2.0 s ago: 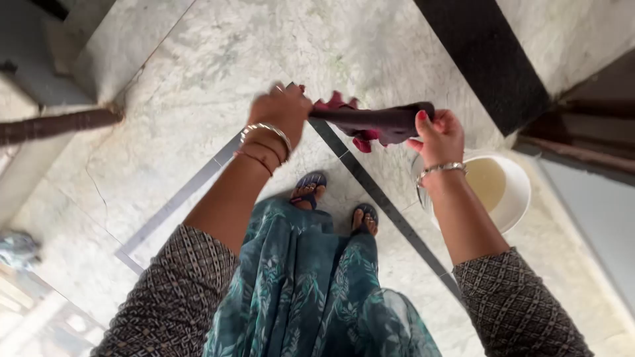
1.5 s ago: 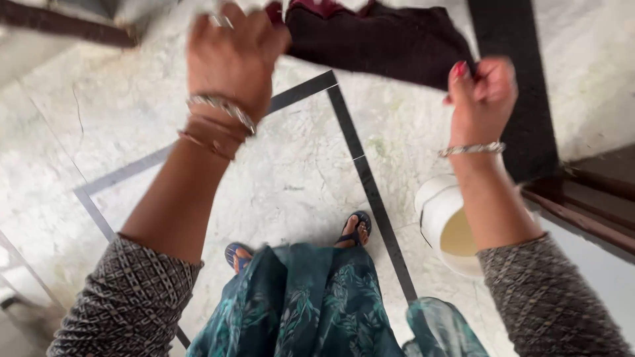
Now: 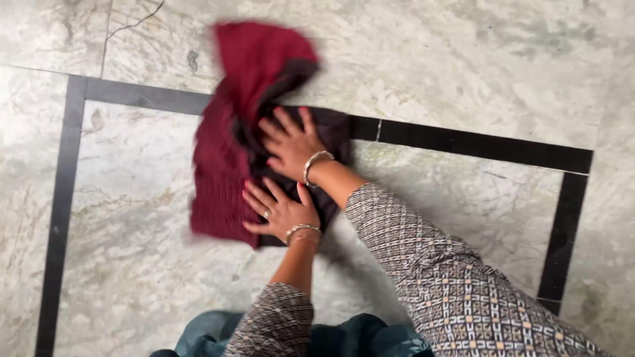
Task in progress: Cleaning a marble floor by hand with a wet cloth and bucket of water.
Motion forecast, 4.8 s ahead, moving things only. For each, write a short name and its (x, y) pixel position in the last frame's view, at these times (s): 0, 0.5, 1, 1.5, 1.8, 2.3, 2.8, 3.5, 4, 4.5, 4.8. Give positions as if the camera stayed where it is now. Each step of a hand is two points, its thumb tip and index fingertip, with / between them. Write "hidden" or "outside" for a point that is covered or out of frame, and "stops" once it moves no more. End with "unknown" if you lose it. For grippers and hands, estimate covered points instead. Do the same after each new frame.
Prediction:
maroon and dark purple cleaning cloth: (263, 134) (471, 108) outside outside outside outside outside outside outside outside (558, 194)
left hand: (300, 185)/(264, 179) (485, 174)/(469, 131) outside outside outside outside (542, 9)/outside (476, 41)/outside outside (605, 267)/outside (481, 205)/(504, 177)
right hand: (276, 158)/(275, 140) (507, 128)/(522, 106) outside outside outside outside outside outside outside outside (531, 216)/(562, 220)

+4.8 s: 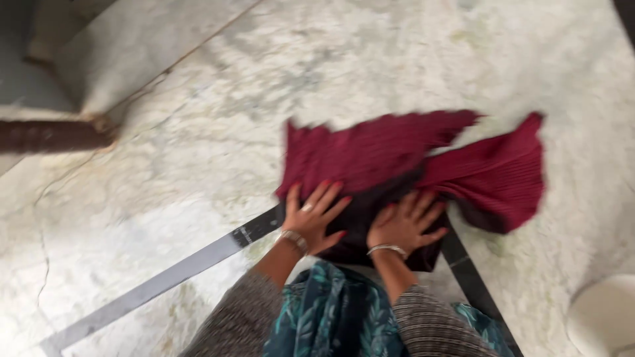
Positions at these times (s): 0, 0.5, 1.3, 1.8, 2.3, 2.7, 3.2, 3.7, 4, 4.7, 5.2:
maroon and dark purple cleaning cloth: (402, 178) (365, 181) (220, 224) (171, 163) (171, 122) (166, 138) (68, 209) (4, 321) (13, 341) (46, 281) (37, 283)
left hand: (347, 236)/(351, 199) (333, 244)/(330, 205) (224, 293)/(208, 263) (184, 223)/(163, 190) (179, 177)/(157, 143) (165, 206)/(148, 170) (68, 264)/(46, 240) (44, 346)/(21, 348) (61, 350)/(40, 352) (68, 331)/(45, 311) (64, 330)/(39, 311)
right hand: (398, 206)/(424, 190) (377, 200)/(398, 178) (238, 243)/(242, 224) (196, 173)/(194, 153) (186, 131)/(181, 108) (184, 159)/(190, 142) (93, 214)/(94, 194) (30, 325)/(31, 315) (23, 328)/(3, 322) (84, 280)/(77, 258) (72, 276)/(63, 253)

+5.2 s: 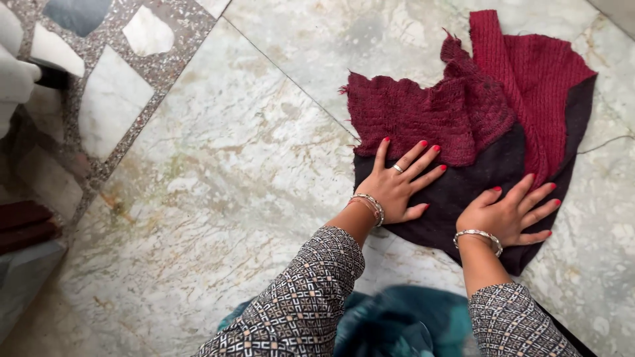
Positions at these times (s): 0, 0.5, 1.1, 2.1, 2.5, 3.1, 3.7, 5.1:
maroon and dark purple cleaning cloth: (474, 144) (471, 130) (219, 149) (438, 88) (475, 191) (461, 197) (295, 269) (197, 166)
left hand: (426, 207)/(443, 165) (408, 184)/(422, 143) (239, 217)/(214, 195) (414, 167)/(417, 121) (420, 258)/(441, 220) (423, 250)/(444, 212) (270, 328)/(272, 296) (180, 212)/(174, 180)
right hand: (495, 189)/(533, 175) (486, 143)/(528, 146) (225, 177)/(217, 146) (458, 126)/(479, 100) (470, 234)/(504, 223) (476, 224)/(504, 215) (298, 295)/(308, 281) (216, 195)/(228, 168)

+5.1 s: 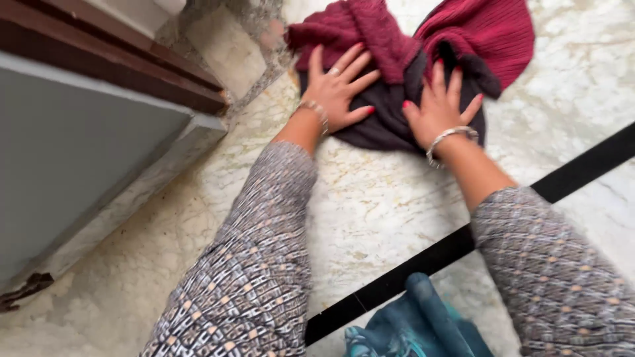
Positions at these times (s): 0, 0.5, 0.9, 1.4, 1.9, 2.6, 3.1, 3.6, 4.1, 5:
maroon and dark purple cleaning cloth: (407, 64) (352, 155) (573, 243) outside outside (585, 337) outside (453, 296) (311, 237) (245, 217)
left hand: (370, 116)/(375, 76) (328, 203)/(322, 168) (531, 280)/(549, 240) outside outside outside/(528, 333) outside (373, 343)/(399, 279) (254, 285)/(263, 227) (197, 271)/(195, 217)
right hand: (405, 109)/(425, 82) (379, 192)/(388, 161) (592, 285)/(621, 273) outside outside outside outside (428, 319)/(449, 295) (290, 270)/(313, 243) (235, 269)/(255, 240)

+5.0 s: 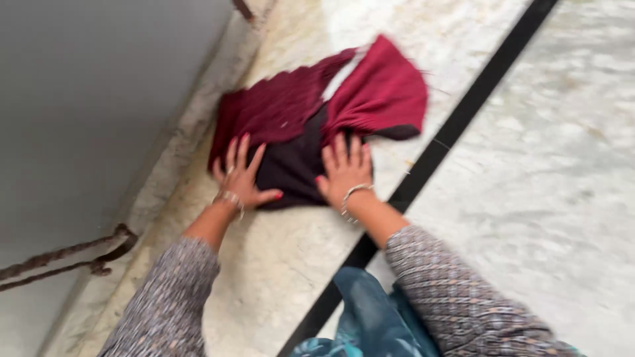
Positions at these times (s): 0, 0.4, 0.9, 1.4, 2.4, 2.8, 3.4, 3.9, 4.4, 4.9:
maroon and dark purple cleaning cloth: (313, 124) (345, 141) (604, 183) outside outside outside (581, 268) (352, 210) (290, 195) (241, 240)
left hand: (282, 199)/(264, 145) (351, 219)/(318, 170) (570, 276)/(596, 203) outside outside outside (485, 310)/(504, 250) (297, 262)/(290, 206) (231, 232)/(233, 178) (229, 296)/(197, 257)
right hand: (320, 178)/(329, 144) (380, 197)/(390, 161) (620, 242)/outside outside outside outside (537, 281)/(592, 263) (334, 243)/(367, 210) (274, 230)/(302, 202) (264, 282)/(261, 253)

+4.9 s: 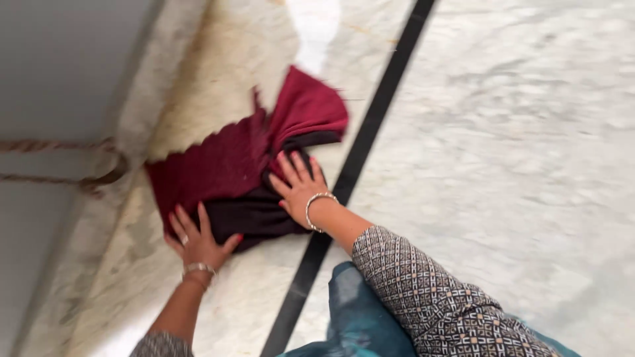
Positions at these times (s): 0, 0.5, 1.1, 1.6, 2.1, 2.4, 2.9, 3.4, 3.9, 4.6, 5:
maroon and dark purple cleaning cloth: (248, 169) (423, 150) outside outside (590, 201) outside outside (524, 248) (497, 234) (248, 218) (167, 350)
left hand: (245, 236)/(203, 200) (418, 220)/(400, 165) outside (633, 323)/outside (605, 288)/(583, 226) outside outside (460, 294)/(469, 254) (502, 291)/(493, 240) (236, 262)/(214, 230) outside
right hand: (282, 201)/(272, 172) (463, 179)/(475, 142) outside outside (610, 191)/(620, 160) outside outside (528, 270)/(544, 254) (492, 279)/(502, 249) (253, 273)/(253, 237) outside

